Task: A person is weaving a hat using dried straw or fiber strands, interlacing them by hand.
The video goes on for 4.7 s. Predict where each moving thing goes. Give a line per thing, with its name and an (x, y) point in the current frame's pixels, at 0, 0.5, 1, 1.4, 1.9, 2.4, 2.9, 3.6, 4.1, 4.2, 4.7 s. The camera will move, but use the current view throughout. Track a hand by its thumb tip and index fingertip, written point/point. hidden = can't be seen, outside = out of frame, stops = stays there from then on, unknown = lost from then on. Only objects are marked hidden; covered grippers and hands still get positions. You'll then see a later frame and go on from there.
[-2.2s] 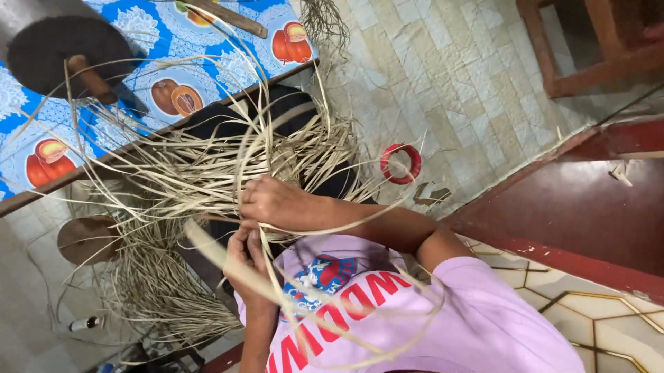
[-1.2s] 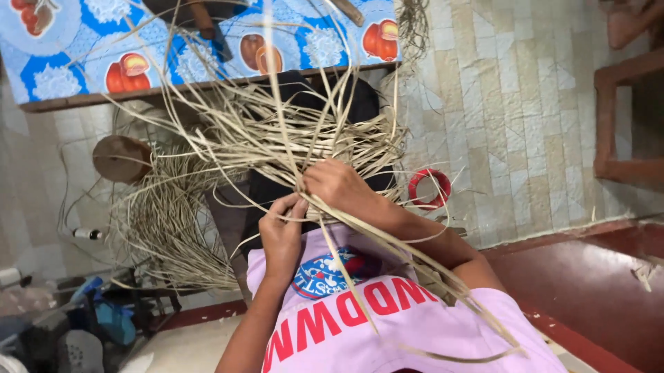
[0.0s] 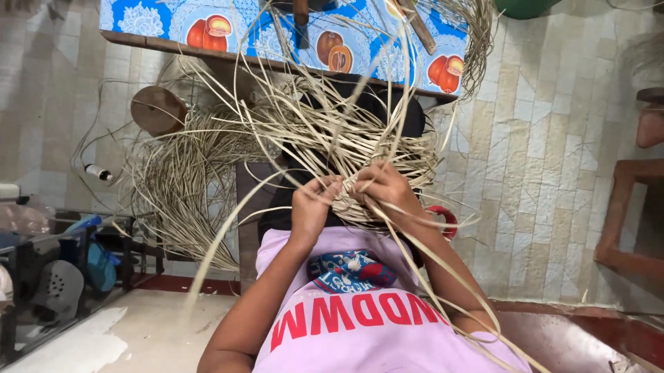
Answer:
partly woven straw hat with loose strands: (360, 171) (358, 164) (364, 166) (370, 163) (369, 159) (375, 161) (370, 160) stops
left hand: (342, 183)/(342, 181) (349, 188)/(350, 188) (354, 181)/(351, 180) (357, 184)/(356, 191) (356, 182)/(356, 176) (356, 182)/(355, 179) (354, 185)/(352, 182) (363, 187)/(362, 191) (352, 184)/(352, 178) (349, 183)/(347, 177) (355, 176)/(353, 172)
right hand: (351, 191)/(353, 192) (348, 184)/(354, 181) (364, 198)/(364, 196) (362, 185)/(362, 182) (357, 173)/(364, 173) (368, 193)/(364, 186) (358, 174)/(363, 169) (364, 185)/(368, 182) (365, 174)/(365, 171) (363, 172)/(363, 170) (362, 169)/(364, 169)

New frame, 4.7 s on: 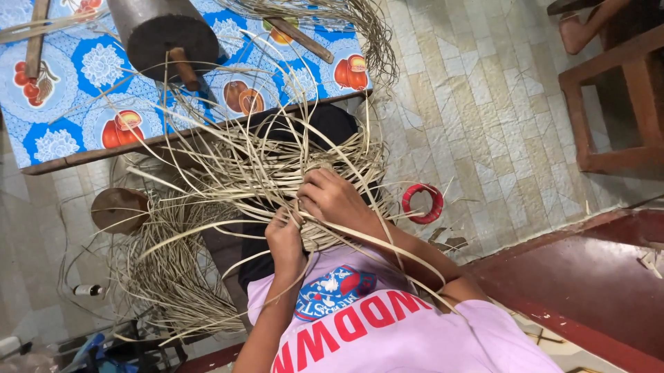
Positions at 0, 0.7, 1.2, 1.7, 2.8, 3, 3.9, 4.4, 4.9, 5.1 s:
partly woven straw hat with loose strands: (307, 186) (278, 194) (274, 194) (281, 201) (289, 196) stops
left hand: (302, 203)/(300, 200) (272, 190)/(268, 188) (278, 200)/(279, 205) (278, 196)/(276, 196) (276, 213)/(278, 214) (277, 216)/(280, 222) (277, 200)/(277, 201) (109, 159)/(131, 166) (283, 210)/(283, 213) (286, 202)/(286, 200)
right hand: (299, 196)/(301, 195) (280, 186)/(273, 182) (270, 197)/(269, 196) (288, 218)/(285, 204) (381, 169)/(376, 175) (547, 124)/(537, 116) (286, 249)/(274, 220) (285, 236)/(285, 227) (281, 239)/(281, 233) (281, 243)/(283, 232)

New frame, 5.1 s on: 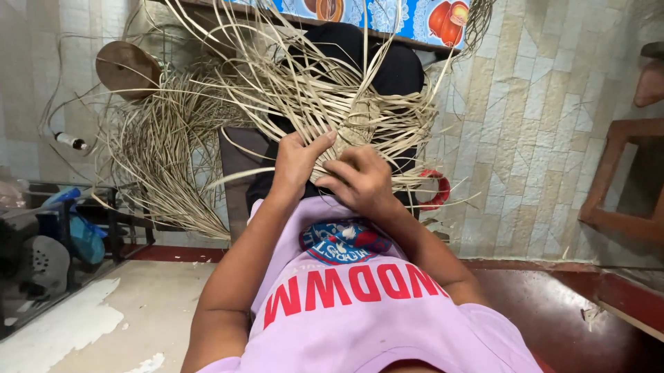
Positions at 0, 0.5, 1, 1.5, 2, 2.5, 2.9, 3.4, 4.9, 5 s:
partly woven straw hat with loose strands: (349, 130) (349, 127) (358, 133) (347, 130) (345, 133) (351, 133) (357, 125) (361, 136) (369, 138) (367, 139)
left hand: (337, 132)/(335, 130) (337, 133)/(332, 122) (343, 134)/(343, 128) (322, 117)/(328, 135) (315, 132)/(306, 133) (326, 142)/(320, 142) (321, 147)/(318, 145) (325, 151)/(322, 152) (326, 160)/(325, 166) (327, 160)/(327, 167)
right hand: (320, 172)/(327, 163) (337, 131)/(339, 126) (295, 357)/(285, 353) (323, 173)/(344, 126) (327, 167)/(336, 139) (330, 159)/(348, 136) (335, 160)/(343, 139) (375, 138)/(374, 129) (583, 202)/(590, 188) (414, 161)/(418, 129)

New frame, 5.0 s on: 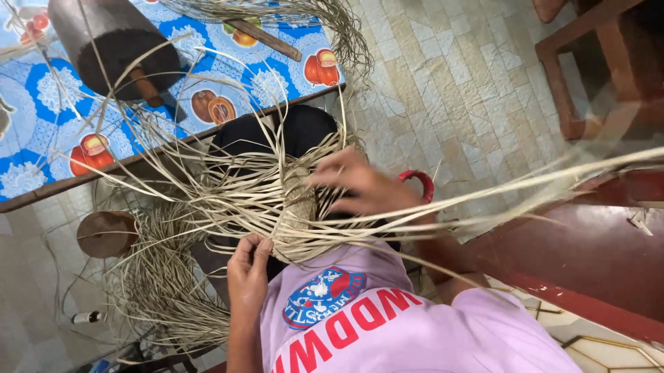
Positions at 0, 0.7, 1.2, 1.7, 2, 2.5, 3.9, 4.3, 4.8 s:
left hand: (268, 239)/(272, 244) (272, 246)/(275, 242) (271, 241)/(272, 236) (268, 240)/(269, 235) (267, 237)/(267, 231) (271, 237)/(275, 240) (274, 222)/(276, 235) (278, 232)/(278, 232) (273, 224)/(272, 226)
right hand: (333, 203)/(318, 179) (265, 239)/(269, 235) (282, 242)/(278, 241) (256, 229)/(264, 225) (274, 240)/(277, 234) (261, 226)/(267, 223) (286, 235)/(281, 228) (263, 223)/(257, 224) (266, 229)/(270, 217)

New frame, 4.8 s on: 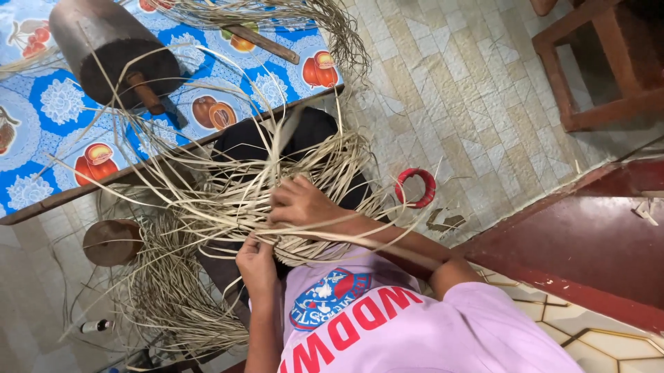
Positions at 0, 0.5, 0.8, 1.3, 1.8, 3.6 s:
left hand: (275, 227)/(273, 228) (280, 227)/(279, 226) (280, 227)/(272, 222) (274, 222)/(273, 225) (278, 221)/(270, 218) (265, 220)/(260, 211)
right hand: (267, 232)/(272, 220) (281, 231)/(271, 224) (261, 224)/(267, 212) (290, 236)/(282, 225) (267, 216)/(267, 205) unknown

